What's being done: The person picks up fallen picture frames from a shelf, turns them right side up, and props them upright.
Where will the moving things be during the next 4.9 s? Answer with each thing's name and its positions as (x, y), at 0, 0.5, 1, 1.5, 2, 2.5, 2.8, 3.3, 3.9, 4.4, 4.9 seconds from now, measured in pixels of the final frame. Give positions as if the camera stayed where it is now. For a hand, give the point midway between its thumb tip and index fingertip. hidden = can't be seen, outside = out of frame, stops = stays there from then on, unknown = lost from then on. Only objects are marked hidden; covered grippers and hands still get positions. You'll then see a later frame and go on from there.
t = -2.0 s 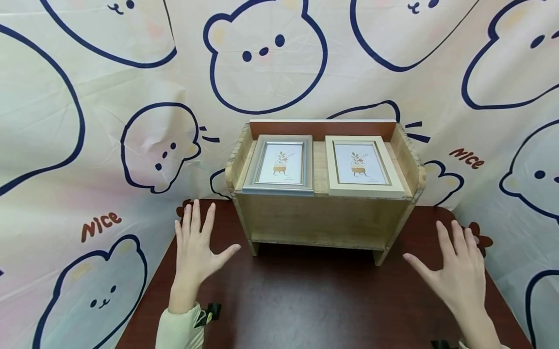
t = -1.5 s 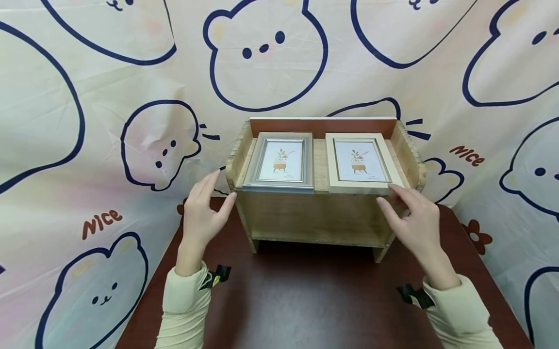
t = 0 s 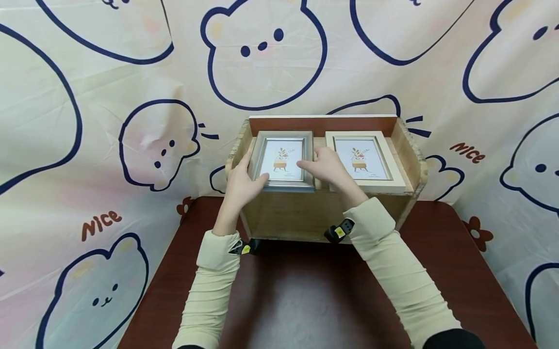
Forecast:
silver-gray picture frame: (281, 159) (282, 159) (281, 153) (282, 149) (281, 147) (282, 140) (282, 135) (282, 129) stops
left hand: (253, 162) (257, 171) (258, 172) (258, 173) (255, 172) (256, 170) (256, 165) (256, 160) (242, 129) stops
right hand: (299, 163) (301, 159) (302, 152) (306, 148) (307, 148) (307, 142) (307, 138) (308, 135) stops

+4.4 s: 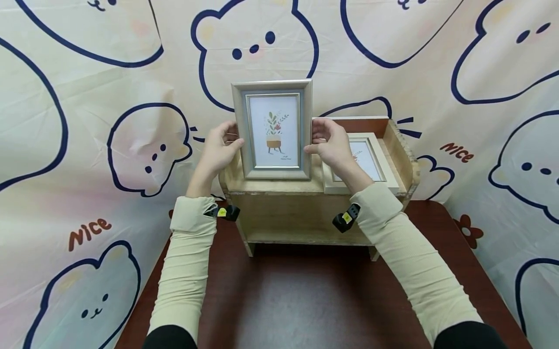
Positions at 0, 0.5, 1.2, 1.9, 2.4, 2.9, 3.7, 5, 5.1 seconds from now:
left hand: (237, 132) (235, 135) (236, 139) (238, 141) (241, 144) (242, 145) (244, 147) (253, 148) (253, 148)
right hand: (301, 136) (301, 133) (302, 128) (304, 104) (305, 101) (297, 81) (287, 81) (272, 87) (271, 87)

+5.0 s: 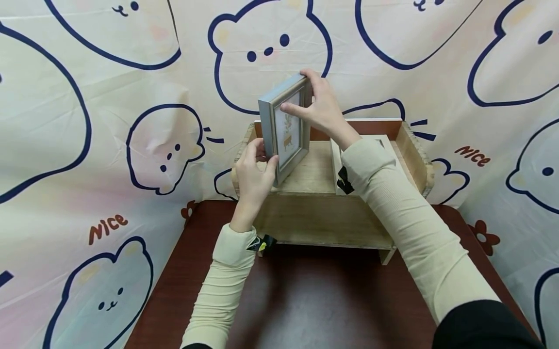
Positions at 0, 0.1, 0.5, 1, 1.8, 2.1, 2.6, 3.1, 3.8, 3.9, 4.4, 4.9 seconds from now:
left hand: (267, 148) (267, 148) (269, 149) (272, 148) (273, 148) (275, 149) (282, 151) (279, 152) (277, 158) (277, 157) (264, 156) (257, 154)
right hand: (286, 89) (285, 89) (282, 87) (281, 85) (274, 93) (277, 94) (281, 95) (280, 101) (283, 100) (282, 100) (281, 100) (277, 101)

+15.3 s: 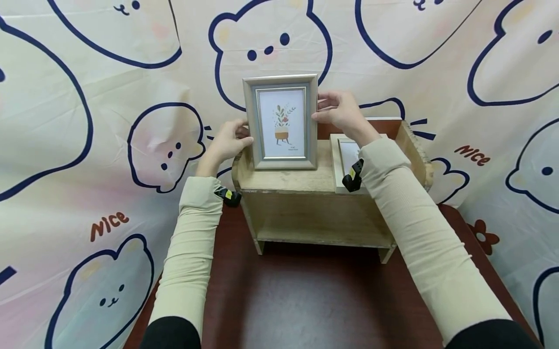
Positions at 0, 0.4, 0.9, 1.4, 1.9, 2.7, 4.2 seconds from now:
cream picture frame: (362, 161) (362, 161) (362, 161) (362, 161) (362, 161) (366, 162) (370, 148)
left hand: (248, 130) (247, 130) (243, 130) (285, 155) (319, 160) (335, 170) (336, 162)
right hand: (307, 107) (307, 107) (321, 117) (362, 145) (380, 149) (377, 151) (395, 137)

